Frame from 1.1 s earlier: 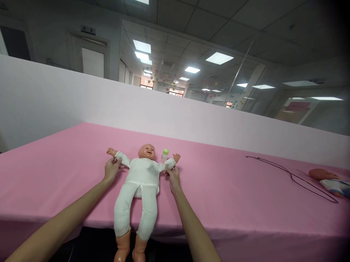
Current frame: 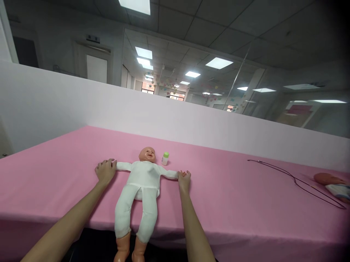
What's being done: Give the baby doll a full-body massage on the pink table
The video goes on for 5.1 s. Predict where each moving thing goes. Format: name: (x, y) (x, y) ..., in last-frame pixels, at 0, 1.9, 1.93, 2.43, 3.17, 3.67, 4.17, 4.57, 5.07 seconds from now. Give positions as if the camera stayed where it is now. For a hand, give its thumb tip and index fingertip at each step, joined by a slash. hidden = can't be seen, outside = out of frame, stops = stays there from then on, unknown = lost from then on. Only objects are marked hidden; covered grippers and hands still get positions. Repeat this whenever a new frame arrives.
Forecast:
left hand: (115, 161)/(113, 160) (146, 143)/(164, 140) (147, 145)/(164, 142) (137, 168)/(138, 163) (131, 166)/(126, 162) (114, 175)/(114, 169) unknown
right hand: (179, 171)/(185, 169) (141, 155)/(147, 138) (140, 155)/(145, 139) (158, 170)/(156, 169) (168, 170)/(166, 170) (175, 172)/(183, 176) (169, 167)/(178, 164) (162, 165)/(167, 160) (156, 163)/(156, 168)

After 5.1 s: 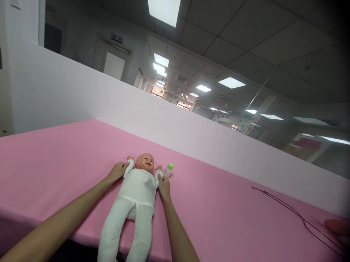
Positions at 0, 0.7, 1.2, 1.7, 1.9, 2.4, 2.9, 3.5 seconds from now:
left hand: (132, 164)/(126, 172) (128, 170)/(129, 168) (131, 167)/(130, 168) (131, 168)/(131, 166) (132, 163)/(131, 158) (132, 164)/(128, 171) (128, 174)/(127, 171) (131, 163)/(124, 171)
right hand: (159, 174)/(157, 179) (158, 182)/(157, 178) (158, 181)/(157, 177) (158, 184)/(159, 178) (157, 180)/(156, 177) (159, 177)/(159, 184) (158, 184)/(158, 181) (157, 178)/(156, 181)

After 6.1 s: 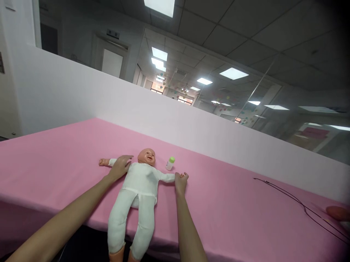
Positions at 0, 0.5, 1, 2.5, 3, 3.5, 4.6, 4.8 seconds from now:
baby doll in white bodysuit: (141, 183) (142, 183) (144, 182) (150, 179) (150, 179) (150, 179) (145, 179) (145, 177)
left hand: (129, 161)/(134, 157) (128, 173)/(140, 164) (137, 169)/(142, 164) (165, 151)/(173, 160) unknown
right hand: (177, 173)/(182, 172) (163, 172)/(161, 171) (162, 175)/(158, 172) (167, 164)/(169, 159) (164, 158)/(170, 148) (169, 155)/(172, 144) (151, 181)/(152, 172) (150, 173)/(152, 166)

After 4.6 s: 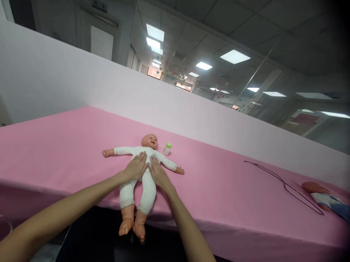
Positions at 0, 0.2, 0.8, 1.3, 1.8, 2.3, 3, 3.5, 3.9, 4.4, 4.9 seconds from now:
left hand: (148, 164)/(148, 156) (147, 158)/(148, 151) (133, 160)/(140, 158) (148, 156)/(142, 150) (152, 164)/(151, 156) (141, 165)/(139, 156) (139, 161)/(137, 154) (145, 158)/(141, 152) (117, 248)/(127, 234) (109, 236)/(122, 228) (137, 154)/(140, 154)
right hand: (149, 163)/(150, 157) (148, 157)/(150, 151) (147, 170)/(154, 162) (151, 156)/(157, 152) (143, 166)/(144, 156) (150, 166)/(156, 161) (151, 164)/(158, 160) (154, 159)/(157, 154) (183, 168)/(185, 173) (184, 153)/(183, 159) (150, 155)/(153, 162)

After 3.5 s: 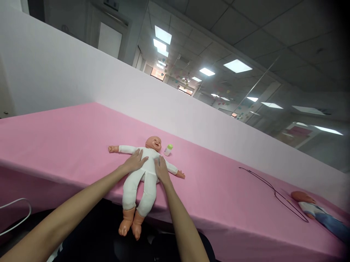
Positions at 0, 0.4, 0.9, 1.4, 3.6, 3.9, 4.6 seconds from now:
left hand: (148, 158)/(144, 152) (123, 237)/(132, 225) (115, 226)/(127, 219) (143, 154)/(145, 153) unknown
right hand: (156, 159)/(159, 155) (183, 170)/(184, 174) (185, 156)/(183, 161) (154, 155)/(156, 162) (179, 159)/(180, 167) (170, 155)/(169, 159) (181, 157)/(180, 162)

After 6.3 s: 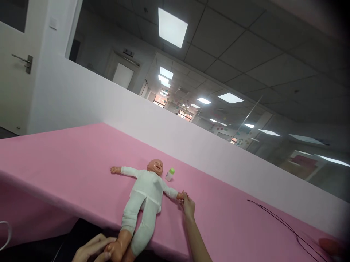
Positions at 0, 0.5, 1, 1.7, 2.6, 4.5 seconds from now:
right hand: (183, 187)/(181, 194) (167, 182)/(164, 187) (180, 181)/(178, 185) (184, 188)/(181, 195) (185, 187)/(183, 192) outside/(146, 257)

